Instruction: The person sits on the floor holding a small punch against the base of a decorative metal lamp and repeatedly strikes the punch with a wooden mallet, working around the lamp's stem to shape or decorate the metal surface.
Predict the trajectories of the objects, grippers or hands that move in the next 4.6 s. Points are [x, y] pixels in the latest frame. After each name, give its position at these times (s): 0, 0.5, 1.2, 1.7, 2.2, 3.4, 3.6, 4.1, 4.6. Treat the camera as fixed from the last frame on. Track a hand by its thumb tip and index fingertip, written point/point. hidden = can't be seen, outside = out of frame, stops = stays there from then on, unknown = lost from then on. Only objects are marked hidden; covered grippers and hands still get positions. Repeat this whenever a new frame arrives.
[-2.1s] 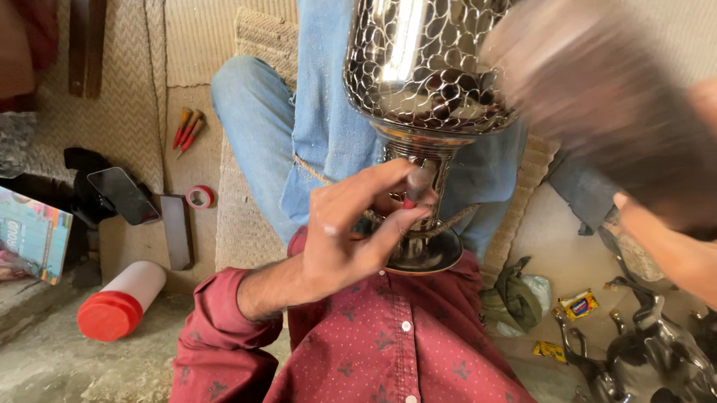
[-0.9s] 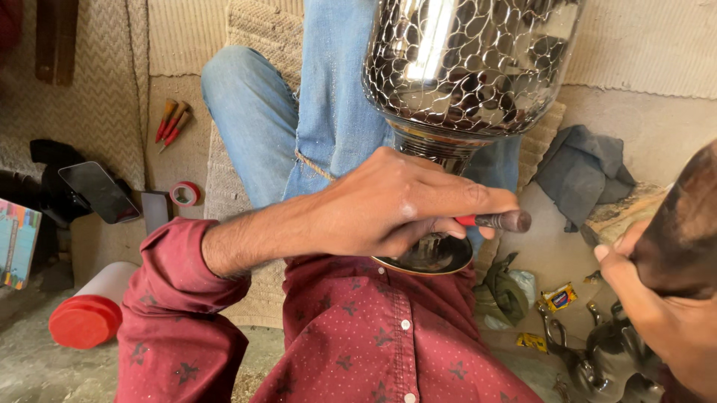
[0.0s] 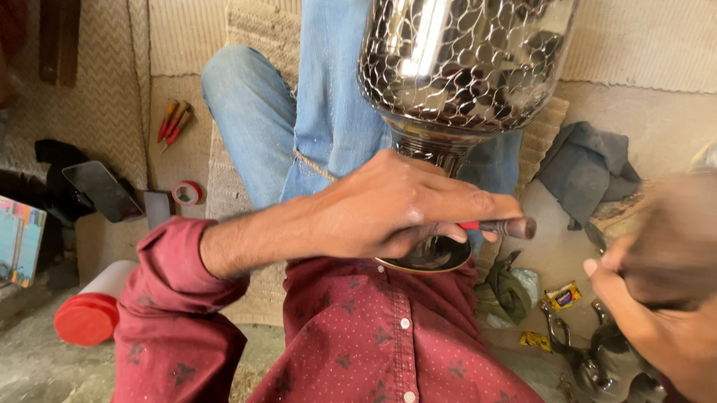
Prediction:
small metal punch with red band: [491, 226] [492, 232] [465, 160] [542, 189] [555, 218] [504, 174] [484, 169] [449, 180] [427, 167]
dark wooden mallet stick: [672, 244] [677, 249] [610, 288] [623, 213] [641, 300] [675, 150] [630, 118] [549, 153] [623, 76]
left hand: [440, 235]/[517, 209] [437, 228]/[529, 208] [464, 187]/[484, 129] [502, 209]/[581, 161] [478, 214]/[594, 196] [474, 184]/[537, 136] [466, 185]/[499, 147] [454, 184]/[442, 144] [457, 185]/[440, 169]
right hand: [603, 270]/[620, 274] [611, 271]/[631, 270] [504, 237]/[537, 231] [508, 251]/[567, 226] [573, 283]/[639, 271] [616, 213]/[637, 204] [622, 200]/[637, 188] [654, 206]/[614, 140] [663, 178]/[620, 134]

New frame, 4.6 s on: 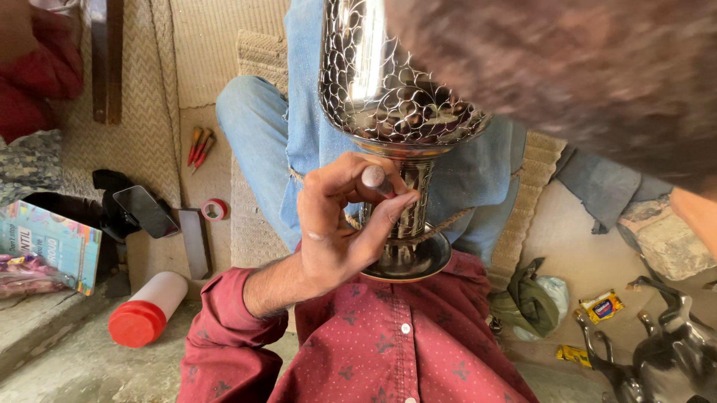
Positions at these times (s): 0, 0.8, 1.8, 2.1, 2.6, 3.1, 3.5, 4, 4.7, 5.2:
small metal punch with red band: [378, 182] [479, 182] [530, 218] [528, 221] [492, 162] [430, 157] [400, 169] [386, 172] [448, 171] [493, 187]
dark wooden mallet stick: [583, 78] [620, 195] [622, 261] [578, 234] [642, 154] [545, 112] [510, 118] [524, 111] [559, 143] [595, 268]
left hand: [410, 198]/[387, 185] [448, 205]/[496, 155] [472, 212]/[547, 194] [472, 209]/[549, 199] [430, 201]/[504, 144] [424, 175]/[434, 138] [411, 182]/[393, 157] [413, 181]/[378, 156] [433, 183]/[453, 151] [457, 204]/[519, 168]
right hand: [634, 178]/[587, 137] [606, 235]/[631, 210] [544, 258]/[638, 250] [539, 254]/[604, 246] [580, 211]/[605, 195] [613, 159]/[621, 83] [635, 179]/[579, 108] [623, 138]/[597, 111] [616, 194]/[627, 154] [476, 245]/[570, 222]

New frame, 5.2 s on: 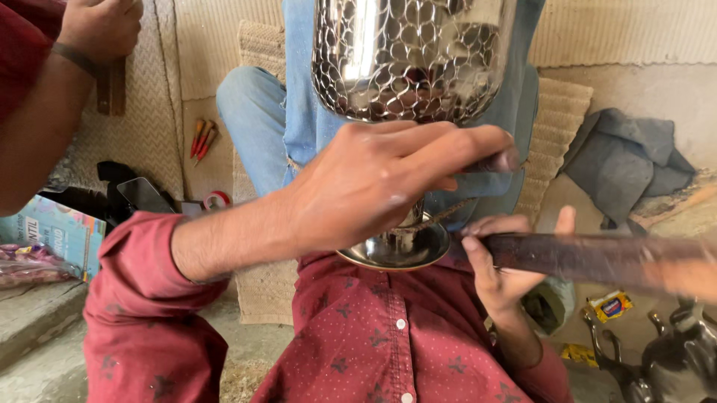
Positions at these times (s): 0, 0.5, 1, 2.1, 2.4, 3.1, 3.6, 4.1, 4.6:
small metal punch with red band: [484, 165] [494, 180] [498, 231] [499, 216] [497, 173] [495, 183] [434, 136] [379, 126] [376, 143]
dark wooden mallet stick: [599, 260] [630, 310] [572, 257] [613, 262] [636, 267] [622, 257] [583, 137] [546, 82] [592, 85]
left hand: [446, 185]/[512, 140] [434, 190]/[522, 152] [447, 213]/[529, 215] [449, 192]/[514, 188] [430, 177]/[512, 141] [429, 182]/[512, 150] [396, 172]/[443, 99] [390, 145]/[368, 108] [387, 151]/[381, 119]
right hand: [474, 236]/[573, 211] [590, 284]/outside [530, 259]/[590, 252] [547, 260]/[666, 282] [604, 243]/[690, 252] [580, 226]/[606, 235] [617, 195]/[625, 194] [611, 149]/[616, 142] [612, 166]/[618, 154]

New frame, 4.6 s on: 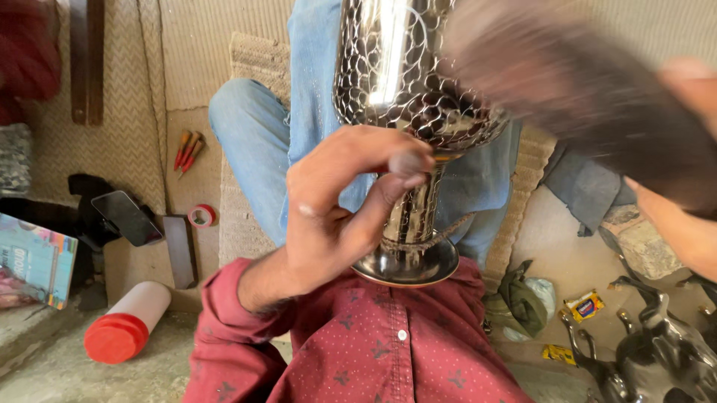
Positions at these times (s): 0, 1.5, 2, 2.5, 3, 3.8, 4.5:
small metal punch with red band: [409, 167] [482, 257] [500, 224] [494, 236] [430, 172] [493, 164] [525, 162]
dark wooden mallet stick: [583, 106] [634, 345] [617, 276] [572, 252] [596, 283] [625, 155] [593, 123]
left hand: [416, 173]/[419, 145] [435, 239]/[510, 250] [451, 222]/[515, 214] [435, 219]/[506, 222] [443, 193]/[439, 147] [486, 181]/[502, 133] [488, 182]/[543, 134]
right hand: [603, 182]/[607, 171] [573, 271]/[599, 288] [563, 257]/[639, 272] [579, 258]/[646, 273] [479, 247]/[532, 224] [569, 204]/[604, 189] [585, 187]/[605, 142]

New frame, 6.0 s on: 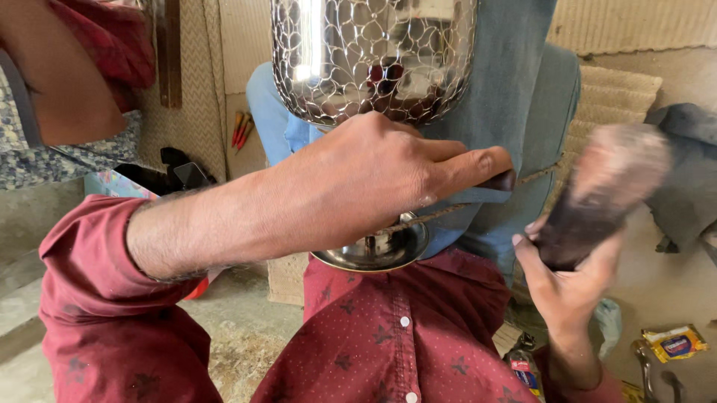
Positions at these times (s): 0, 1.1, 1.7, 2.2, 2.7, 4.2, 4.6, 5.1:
small metal punch with red band: [491, 180] [353, 144] [343, 202] hidden hidden [449, 133] [470, 140] [482, 176]
dark wooden mallet stick: [599, 196] [535, 94] [510, 128] [529, 273] [553, 332] [597, 100] [610, 125] [572, 177]
left hand: [415, 187]/[497, 145] [381, 155]/[340, 112] [344, 180]/[338, 171] outside outside/[254, 388] [411, 161]/[432, 116] [397, 177]/[477, 111] [412, 189]/[498, 143]
right hand: [523, 237]/[594, 207] [602, 162]/[609, 89] [588, 181]/[596, 98] [457, 241]/[540, 224] [435, 250]/[458, 246] [567, 185]/[613, 115] [542, 207]/[609, 147] [520, 223]/[552, 201]

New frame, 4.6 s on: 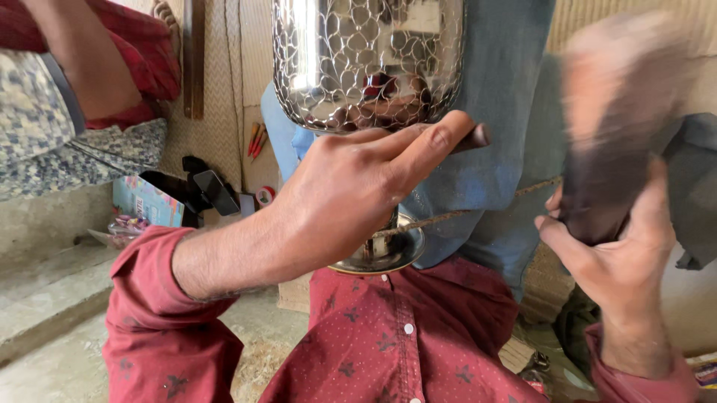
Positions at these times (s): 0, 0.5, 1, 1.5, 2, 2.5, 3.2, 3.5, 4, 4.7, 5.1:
small metal punch with red band: [462, 141] [473, 178] [489, 188] [483, 174] [452, 147] [413, 143] [386, 150] [377, 153] [385, 144] [365, 169] hidden
dark wooden mallet stick: [614, 129] [579, 184] [617, 245] [570, 190] [643, 203] [511, 112] [484, 140] [502, 116] [553, 100] [575, 113] [500, 174]
left hand: [392, 179]/[466, 112] [406, 190]/[488, 143] [416, 186]/[494, 159] [411, 187]/[482, 143] [380, 179]/[451, 112] [391, 155]/[397, 125] [373, 166]/[345, 147] [390, 156]/[371, 138] [396, 148]/[379, 127] [392, 158]/[377, 155] [378, 173]/[362, 147]
right hand: [546, 214]/[612, 151] [526, 231]/[558, 208] [528, 242]/[631, 229] [531, 227]/[582, 203] [570, 196]/[618, 172] [568, 173]/[596, 89] [587, 158]/[604, 70] [601, 156]/[618, 59] [610, 172]/[635, 70] [619, 175]/[639, 95] [611, 196]/[601, 140]

